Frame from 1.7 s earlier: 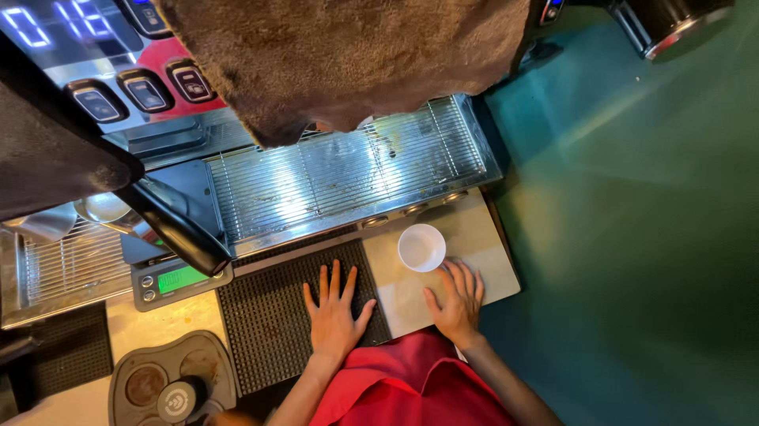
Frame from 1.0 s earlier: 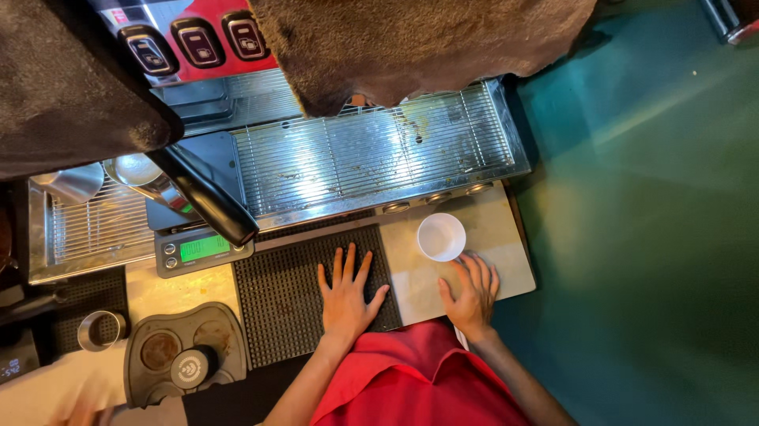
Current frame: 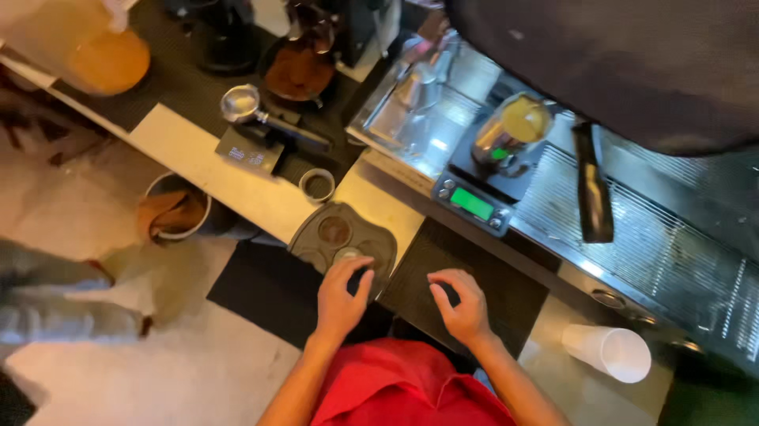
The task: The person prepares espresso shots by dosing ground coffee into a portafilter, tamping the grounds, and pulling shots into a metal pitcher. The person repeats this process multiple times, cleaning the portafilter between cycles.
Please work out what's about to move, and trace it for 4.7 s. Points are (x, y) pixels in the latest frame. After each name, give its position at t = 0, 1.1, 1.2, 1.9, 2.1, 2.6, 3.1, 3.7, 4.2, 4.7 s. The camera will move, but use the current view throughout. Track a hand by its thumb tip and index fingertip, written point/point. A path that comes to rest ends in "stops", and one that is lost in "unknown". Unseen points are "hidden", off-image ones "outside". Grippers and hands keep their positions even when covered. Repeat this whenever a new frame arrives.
metal dosing ring: (317, 185) (291, 163) (251, 131) (239, 78) stops
left hand: (370, 272)/(372, 262) (292, 183)/(306, 149) (257, 153)/(263, 111) (242, 102)/(256, 58) (236, 102)/(238, 49) (345, 220)/(358, 184) (380, 254)/(391, 220) (313, 199)/(307, 159) (204, 106)/(202, 78) (213, 99)/(214, 76)
right hand: (433, 284)/(429, 279) (313, 186)/(317, 177) (299, 177)/(303, 168) (248, 172)/(263, 148) (251, 170)/(276, 149) (417, 233)/(438, 221) (416, 261)/(447, 246) (330, 217)/(342, 185) (311, 71)/(325, 72) (308, 55)/(321, 66)

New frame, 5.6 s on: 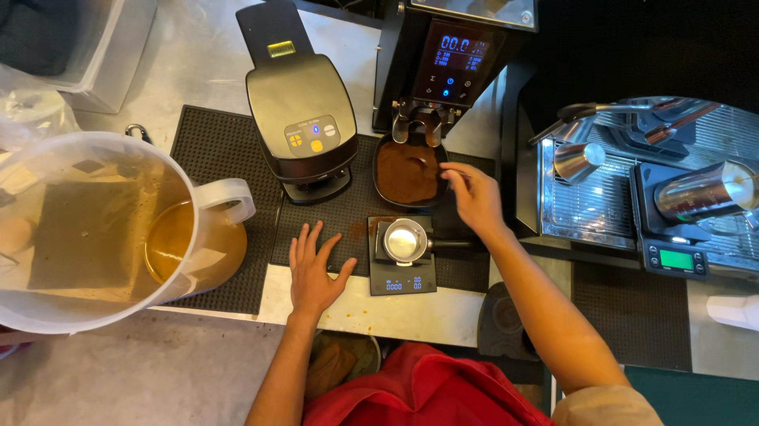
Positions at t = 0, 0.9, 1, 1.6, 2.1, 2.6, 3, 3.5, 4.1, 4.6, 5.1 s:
metal spoon: (432, 166) (451, 204) (441, 227) (445, 176) (455, 199) (466, 218) (464, 224) (444, 176) (446, 231) (462, 209) (448, 175)
right hand: (450, 174)/(441, 168) (483, 193)/(467, 191) (468, 218)/(455, 220) (462, 169)/(452, 169) (488, 190)/(474, 186) (501, 213)/(487, 207) (496, 219)/(483, 212) (463, 198)/(453, 189) (478, 223)/(462, 222) (497, 203)/(483, 199) (477, 192)/(463, 187)

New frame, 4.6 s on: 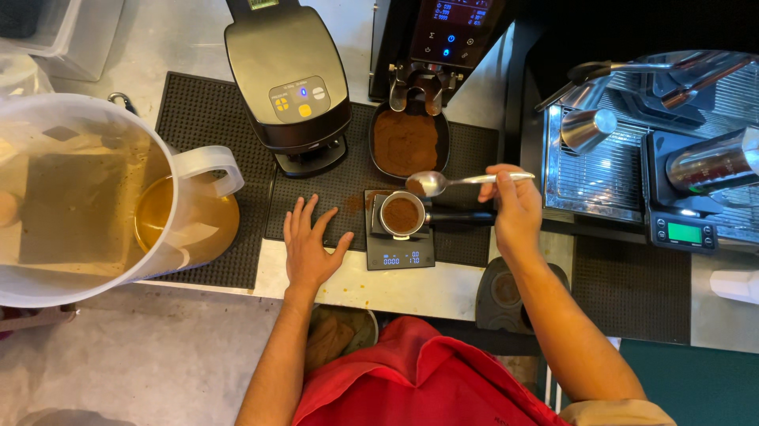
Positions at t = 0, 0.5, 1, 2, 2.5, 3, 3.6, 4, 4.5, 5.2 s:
metal spoon: (465, 181) (450, 145) (445, 204) (441, 140) stops
left hand: (352, 232)/(335, 210) (352, 235)/(336, 212) (352, 234)/(336, 211) (428, 299)/(425, 289) (567, 319)/(554, 289) (575, 311)/(563, 282) (576, 313)/(563, 286) (460, 302)/(451, 287) (354, 242)/(342, 215) (351, 240)/(343, 212)
right hand: (502, 174)/(488, 170) (481, 162)/(466, 157) (478, 194)/(462, 196) (612, 286)/(601, 280) outside outside (708, 296)/(688, 287) (533, 265)/(522, 258) (462, 167)/(469, 151) (436, 201)/(453, 232)

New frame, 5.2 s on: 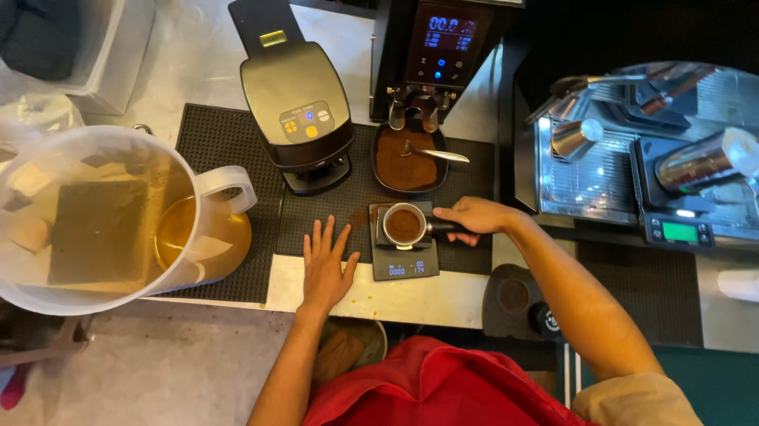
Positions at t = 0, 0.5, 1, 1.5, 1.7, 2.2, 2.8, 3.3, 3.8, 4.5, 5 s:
metal dosing ring: (404, 224) (528, 299) (541, 356) (530, 343) (535, 345) (511, 289) stops
portafilter with black handle: (429, 227) (531, 328) (518, 371) (521, 368) (519, 364) (514, 356) (517, 356) (527, 360) (529, 363) (526, 337) (333, 208)
round black coffee distributor with white logo: (547, 319) (547, 319) (547, 319) (547, 319) (547, 319) (544, 311) (526, 340) (526, 338) (557, 315) stops
left hand: (357, 252)/(349, 227) (416, 313)/(423, 305) (546, 379)/(550, 331) (532, 368)/(550, 325) (541, 372)/(554, 321) (531, 323)/(551, 299) (519, 365)/(531, 325) (521, 362)/(535, 339) (553, 334)/(569, 309) (511, 346)/(461, 295) (341, 288)/(321, 276)
right hand: (437, 211)/(454, 240) (531, 353)/(522, 365) (509, 383)/(500, 402) (513, 376)/(508, 398) (511, 376)/(508, 397) (512, 372)/(511, 391) (517, 372)/(519, 393) (521, 378)/(523, 403) (523, 380)/(524, 404) (521, 347)/(531, 382) (343, 227)/(343, 239)

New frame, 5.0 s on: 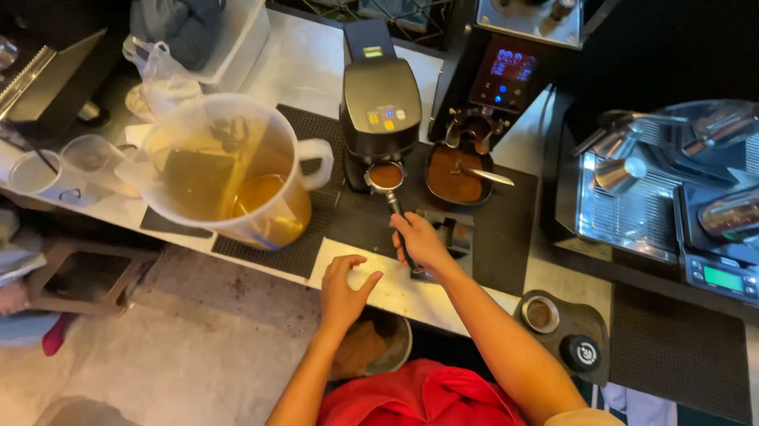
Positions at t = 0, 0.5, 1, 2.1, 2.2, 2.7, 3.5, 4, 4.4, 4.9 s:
portafilter with black handle: (390, 196) (387, 172) (385, 170) (619, 380) (671, 422) outside outside outside outside outside
left hand: (381, 273)/(364, 260) (382, 250)/(364, 221) (384, 251)/(363, 222) (562, 377)/(568, 368) (617, 411)/(622, 400) outside (715, 367)/(710, 355) (693, 357)/(684, 344) (718, 364)/(714, 345) (723, 359)/(721, 342)
right hand: (394, 216)/(391, 229) (385, 175)/(379, 188) (383, 176)/(377, 189) (609, 404)/(589, 386) outside/(634, 421) outside outside outside outside outside

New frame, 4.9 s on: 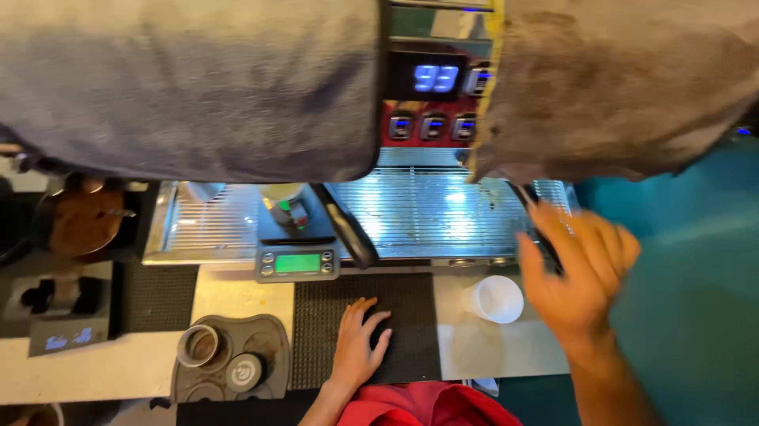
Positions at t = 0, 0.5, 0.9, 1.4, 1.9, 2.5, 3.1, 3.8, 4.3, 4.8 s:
black scale with green display: (296, 237) (299, 235) (301, 235) (372, 235) (343, 248) hidden hidden hidden hidden hidden
steel espresso pitcher with handle: (285, 204) (285, 204) (294, 201) (290, 207) (228, 288) (1, 405) outside outside outside outside
left hand: (387, 331)/(389, 314) (285, 287)/(254, 259) (296, 280)/(269, 250) (348, 305)/(346, 272) (190, 393)/(182, 379) outside outside outside outside outside
right hand: (522, 227)/(533, 213) (316, 234)/(319, 213) (317, 207)/(315, 232) (319, 220)/(324, 246) (265, 286)/(285, 306) (35, 387)/(73, 393) outside outside outside outside

